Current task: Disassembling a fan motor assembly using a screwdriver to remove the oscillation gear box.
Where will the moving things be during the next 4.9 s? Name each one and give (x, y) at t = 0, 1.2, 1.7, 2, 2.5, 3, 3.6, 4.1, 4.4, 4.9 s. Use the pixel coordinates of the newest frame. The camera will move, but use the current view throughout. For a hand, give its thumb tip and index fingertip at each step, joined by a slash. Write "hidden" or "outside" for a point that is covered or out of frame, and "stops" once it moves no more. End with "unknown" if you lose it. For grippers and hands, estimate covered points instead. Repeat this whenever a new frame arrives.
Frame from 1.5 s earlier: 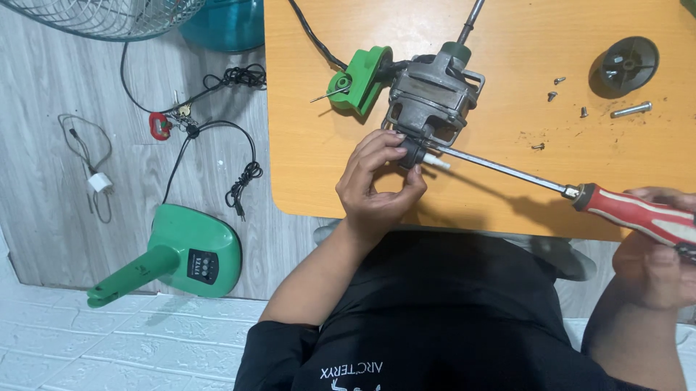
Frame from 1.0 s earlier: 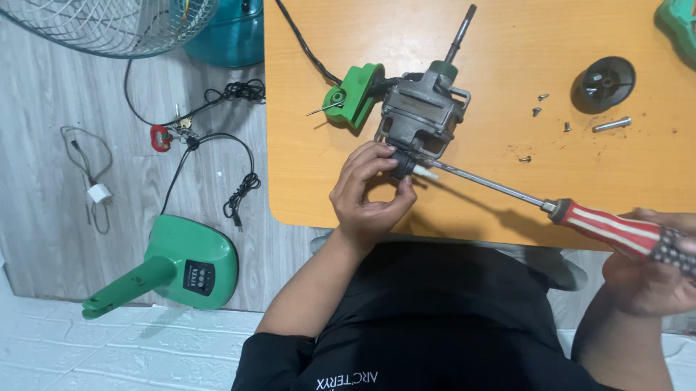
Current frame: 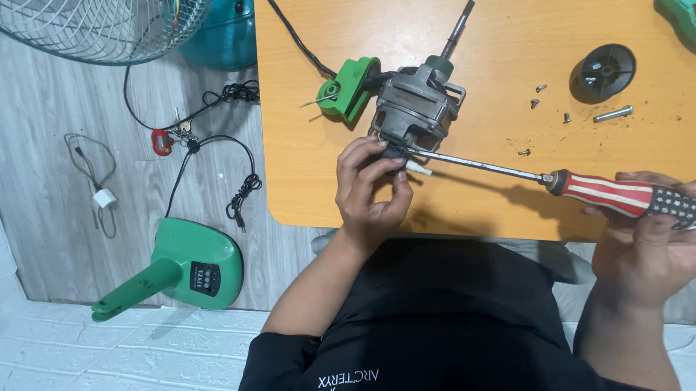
screwdriver with stars-and-stripes handle: (552, 181) hidden hidden hidden (664, 183) (665, 184) (667, 200) (654, 196) (648, 195) (638, 194)
small metal screw: (524, 152) (524, 152) (524, 152) (524, 152) (526, 161) (525, 172) (530, 182) (525, 171) (521, 170) (518, 162)
left hand: (397, 170)/(397, 161) (401, 165)/(397, 148) (427, 194)/(425, 192) (498, 202)/(514, 183) (517, 161)/(519, 158) (525, 165)/(519, 163) (528, 184)/(523, 173) (517, 169)/(509, 163) (519, 173)/(509, 165) (517, 164)/(507, 162)

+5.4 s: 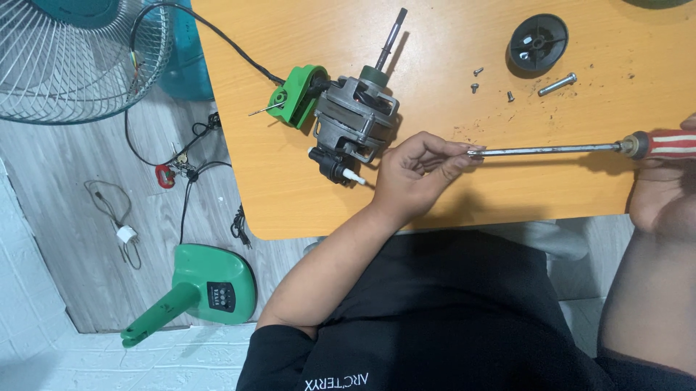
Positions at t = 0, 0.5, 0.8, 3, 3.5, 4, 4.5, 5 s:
screwdriver with stars-and-stripes handle: (620, 147) (616, 148) (558, 172) (535, 194) (511, 238) (529, 226) (514, 230) (513, 262)
small metal screw: (469, 153) (464, 156) (416, 165) (409, 183) (358, 257) (371, 241) (343, 254) (337, 256)
left hand: (466, 165)/(459, 157) (476, 184)/(472, 136) (471, 181)/(476, 164) (460, 191)/(462, 179) (435, 247)/(426, 246) (363, 275)/(350, 217) (346, 265)/(345, 247) (335, 257)/(333, 252)
right hand: outside outside (669, 192)/(664, 154) outside (654, 250)/(606, 187) (631, 224)/(628, 207) (625, 232)/(621, 209) (615, 298)/(598, 249)

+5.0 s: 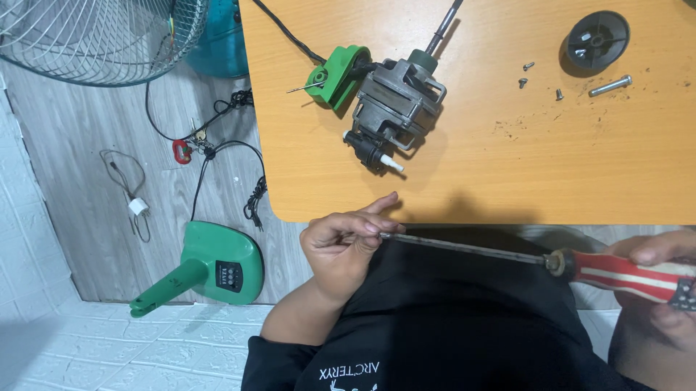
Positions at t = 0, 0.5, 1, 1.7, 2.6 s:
screwdriver with stars-and-stripes handle: (544, 261) (522, 246) (543, 211) (582, 211) (595, 174)
fan motor assembly with gearbox and green bracket: (396, 102) (396, 102) (397, 98) (412, 73) (414, 75)
small metal screw: (381, 235) (375, 252) (412, 189) (433, 197) (441, 166)
left hand: (374, 237)/(371, 233) (373, 267)/(371, 235) (389, 161)/(368, 135) (413, 141)/(394, 116) (416, 146)/(392, 121)
right hand: (654, 304)/(637, 254) (624, 253)/(631, 231) (636, 233)/(648, 218) (675, 229)/(666, 202) outside/(683, 161)

